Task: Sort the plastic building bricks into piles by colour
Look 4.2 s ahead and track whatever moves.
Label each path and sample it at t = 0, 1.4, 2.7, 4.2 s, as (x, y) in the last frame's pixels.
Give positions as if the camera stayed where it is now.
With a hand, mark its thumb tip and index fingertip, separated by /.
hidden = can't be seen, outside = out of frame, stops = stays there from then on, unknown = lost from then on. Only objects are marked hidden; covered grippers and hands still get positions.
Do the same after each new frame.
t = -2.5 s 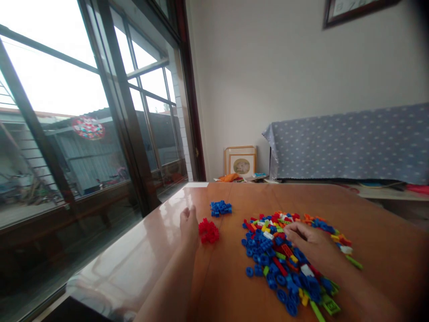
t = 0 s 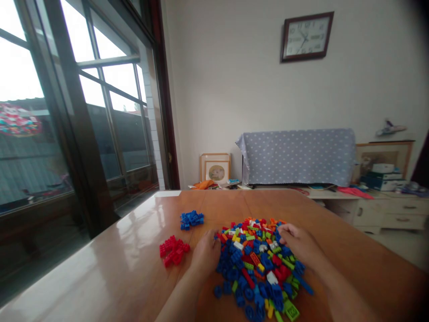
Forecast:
left hand: (217, 239)/(220, 232) (240, 255)/(242, 243) (241, 265)/(247, 252) (245, 260)/(247, 244)
right hand: (280, 230)/(277, 232) (262, 240)/(260, 241) (261, 246)/(259, 243) (262, 243)/(255, 240)

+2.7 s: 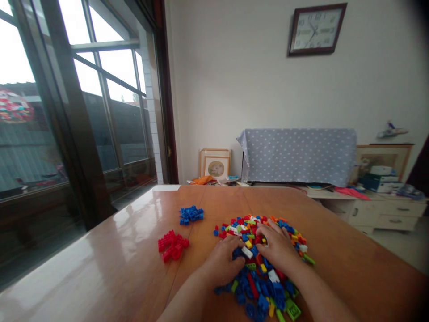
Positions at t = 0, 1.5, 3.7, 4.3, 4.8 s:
right hand: (262, 244)/(260, 241) (263, 241)/(257, 238) (259, 235)/(256, 234) (264, 240)/(256, 225) (262, 248)/(256, 240)

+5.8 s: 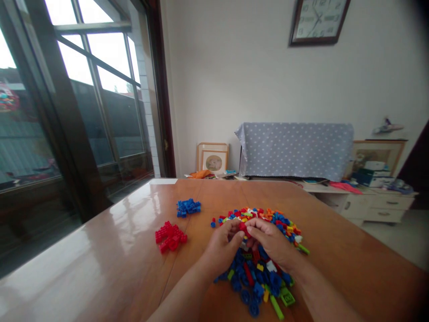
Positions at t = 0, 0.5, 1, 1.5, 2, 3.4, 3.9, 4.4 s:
small red brick: (243, 228) (210, 224) (197, 229) (184, 233) (184, 233) hidden hidden hidden
small red brick: hidden (250, 234) (249, 232) (249, 231) (246, 231) (195, 221) hidden hidden
left hand: (244, 234)/(246, 226) (213, 229)/(214, 226) (197, 227)/(201, 221) (213, 223)/(198, 220) (232, 235)/(230, 216) (182, 225)/(186, 222) (193, 226)/(198, 224) (162, 215)/(162, 209)
right hand: (248, 228)/(243, 231) (248, 229)/(244, 225) (250, 227)/(246, 227) (249, 228)/(246, 226) (248, 227)/(244, 223) (257, 221)/(253, 223) (258, 219)/(254, 222) (260, 219)/(255, 222)

